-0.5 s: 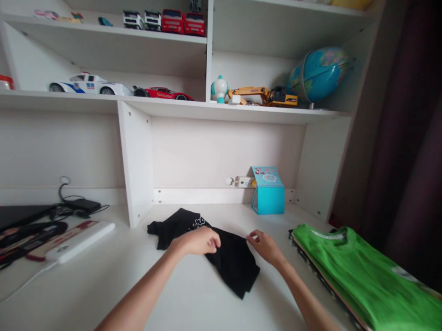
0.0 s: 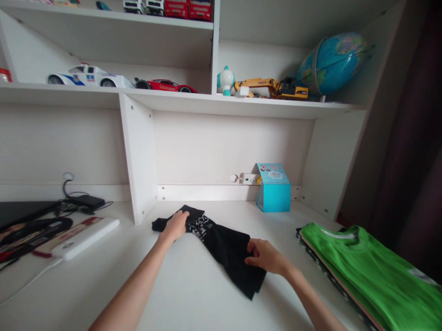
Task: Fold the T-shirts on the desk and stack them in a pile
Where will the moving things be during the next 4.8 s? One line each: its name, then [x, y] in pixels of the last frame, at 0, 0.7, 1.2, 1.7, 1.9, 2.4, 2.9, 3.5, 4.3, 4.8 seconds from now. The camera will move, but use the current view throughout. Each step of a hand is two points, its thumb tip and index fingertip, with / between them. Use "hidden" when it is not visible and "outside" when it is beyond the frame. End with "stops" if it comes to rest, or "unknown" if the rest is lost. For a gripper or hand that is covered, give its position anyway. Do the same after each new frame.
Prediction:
black T-shirt with white lettering: [220, 245] [208, 247] [248, 219] [230, 266] [229, 262] [224, 266] [229, 266] [224, 261] [229, 270] [220, 277]
left hand: [183, 226]/[190, 219] [161, 219]/[161, 221] [184, 190]/[187, 186] [212, 235]/[212, 227] [201, 227]/[206, 228] [156, 223]/[160, 221] [197, 237]/[198, 238] [177, 215]/[176, 217] [180, 269]/[193, 268] [168, 296]/[177, 302]
right hand: [249, 261]/[249, 253] [249, 239]/[250, 243] [282, 282]/[263, 259] [263, 260]/[256, 246] [267, 262]/[259, 250] [288, 283]/[274, 278] [258, 255]/[258, 262] [251, 223]/[248, 218] [238, 265]/[235, 240] [232, 270]/[231, 244]

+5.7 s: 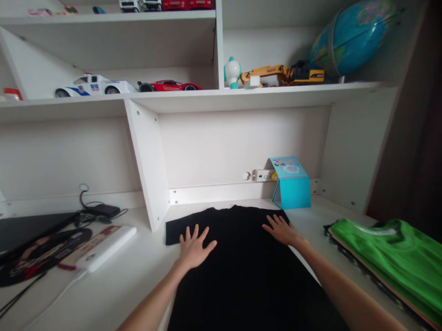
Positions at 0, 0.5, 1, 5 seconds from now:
left hand: [215, 242]/[207, 228] [215, 241]/[207, 227] [201, 232]/[195, 222] [209, 215]/[211, 209]
right hand: [265, 224]/[269, 215] [242, 220]/[247, 210] [245, 218]/[249, 208] unknown

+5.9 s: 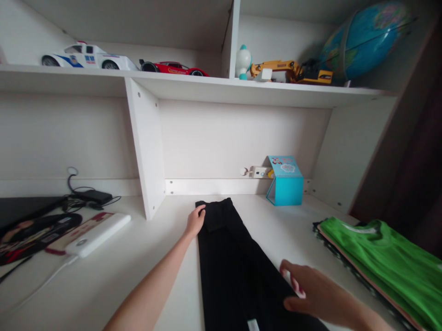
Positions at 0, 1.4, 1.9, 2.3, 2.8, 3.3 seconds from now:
black T-shirt with white lettering: [231, 268] [228, 266] [222, 246] stops
left hand: [203, 210]/[206, 205] [202, 216]/[203, 206] [212, 219]/[209, 209] [213, 210]/[209, 203] [213, 206]/[210, 200] [213, 205]/[210, 198]

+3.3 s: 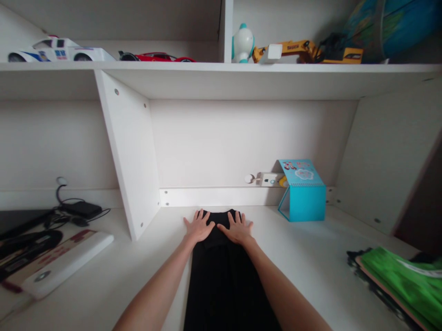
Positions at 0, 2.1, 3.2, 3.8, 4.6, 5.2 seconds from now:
black T-shirt with white lettering: [221, 274] [221, 274] [240, 299] [238, 295] [253, 315] [242, 267]

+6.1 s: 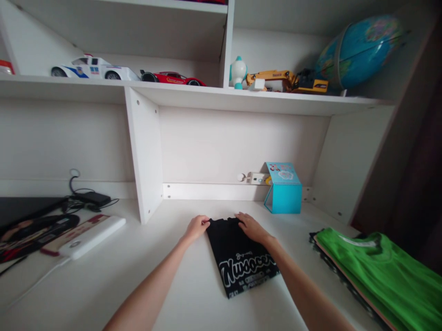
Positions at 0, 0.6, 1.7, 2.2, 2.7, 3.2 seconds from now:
black T-shirt with white lettering: [238, 256] [237, 254] [240, 247] [242, 247] [270, 287] [284, 293]
left hand: [209, 223]/[211, 223] [206, 224]/[209, 221] [250, 253]/[240, 231] [254, 265]/[237, 231] [252, 282]/[236, 256] [256, 271]/[254, 260]
right hand: [240, 224]/[235, 216] [246, 221]/[243, 214] [242, 223]/[240, 215] [256, 258]/[256, 240] [298, 298]/[294, 274] [311, 278]/[301, 264]

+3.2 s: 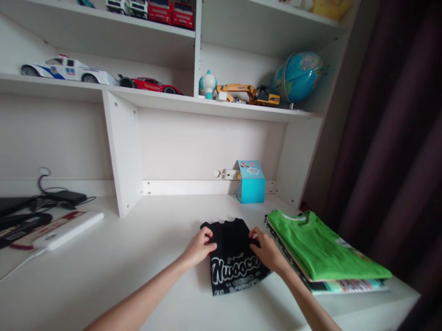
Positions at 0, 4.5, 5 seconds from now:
black T-shirt with white lettering: [233, 256] outside outside
white shirt with black stripes: hidden [122, 234] [125, 173]
right hand: [255, 244]/[250, 236] [141, 231]/[144, 236] [151, 166]/[154, 169]

